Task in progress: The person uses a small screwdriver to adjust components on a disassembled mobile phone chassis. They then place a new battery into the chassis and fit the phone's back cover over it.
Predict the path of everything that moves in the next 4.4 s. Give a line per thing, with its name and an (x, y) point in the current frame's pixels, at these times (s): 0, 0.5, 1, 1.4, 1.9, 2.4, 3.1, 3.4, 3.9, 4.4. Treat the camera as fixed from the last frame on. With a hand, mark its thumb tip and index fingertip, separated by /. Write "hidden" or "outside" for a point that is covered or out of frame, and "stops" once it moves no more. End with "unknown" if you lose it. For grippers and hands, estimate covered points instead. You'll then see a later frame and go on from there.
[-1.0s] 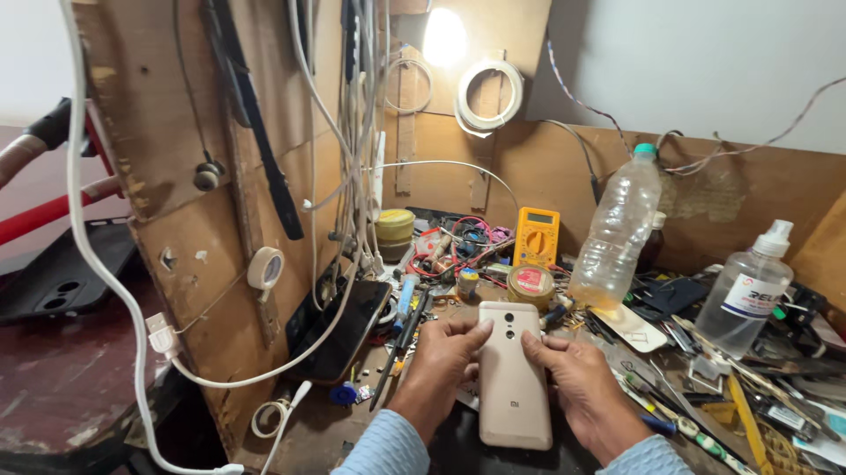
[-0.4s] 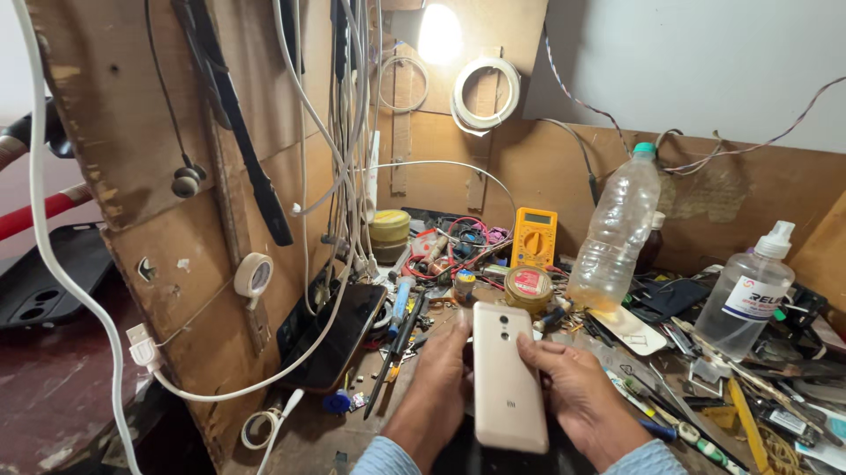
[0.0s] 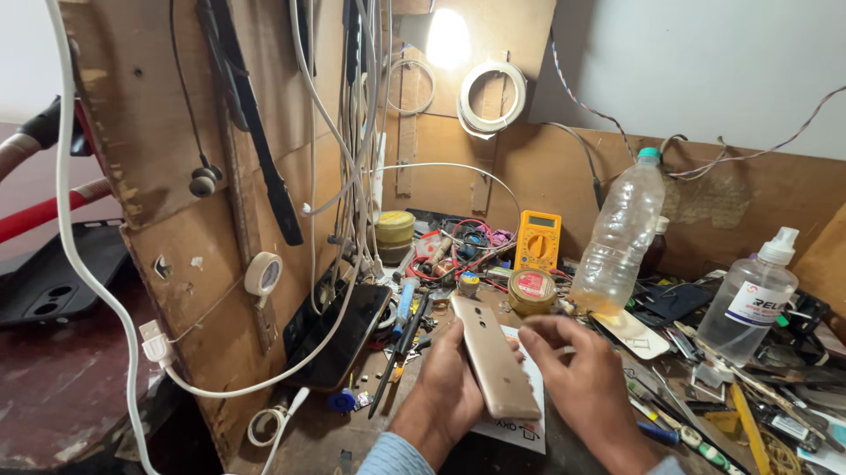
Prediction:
gold smartphone with white front: (494, 358) (497, 342) (499, 342) (502, 339) (500, 338) (500, 338) (496, 333) (492, 322) (491, 339) (493, 340)
left hand: (456, 317)/(499, 321) (480, 298)/(498, 310) (493, 302)/(501, 310) (493, 301)/(504, 310) (498, 310)/(500, 316) (503, 313)/(504, 321) (503, 310)/(501, 318) (495, 297)/(493, 308) (502, 310)/(502, 316) (502, 318)/(507, 321)
right hand: (528, 339)/(532, 329) (537, 397)/(530, 365) (539, 402)/(536, 362) (534, 400)/(542, 312) (544, 394)/(532, 350) (534, 380)/(526, 355) (534, 373)/(523, 348) (650, 357)/(645, 356) (610, 389)/(624, 374) (628, 373)/(646, 377)

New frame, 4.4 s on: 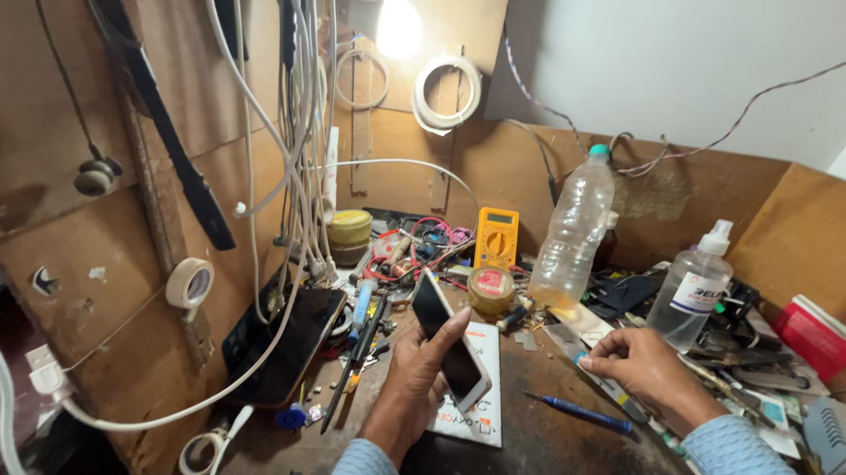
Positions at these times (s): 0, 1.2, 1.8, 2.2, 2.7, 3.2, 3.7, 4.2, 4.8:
gold smartphone with white front: (451, 339) (450, 344) (449, 347) (449, 346) (448, 344) (438, 330) (440, 326) (441, 330) (443, 332)
thin clear plastic sheet: (564, 340) (564, 340) (564, 340) (564, 340) (564, 340) (564, 340) (564, 340) (542, 360) (493, 373)
left hand: (458, 317)/(465, 319) (462, 320)/(463, 326) (461, 323)/(459, 326) (460, 321)/(459, 326) (462, 320)/(462, 328) (453, 312)/(456, 316) (451, 309)/(454, 313) (457, 316)/(448, 311) (464, 315)/(455, 313)
right hand: (581, 364)/(597, 366) (570, 391)/(584, 381) (590, 391)/(596, 388) (654, 365)/(656, 369) (625, 426)/(631, 406) (589, 393)/(591, 378) (576, 402)/(593, 396) (555, 361)/(547, 344) (493, 366)/(498, 364)

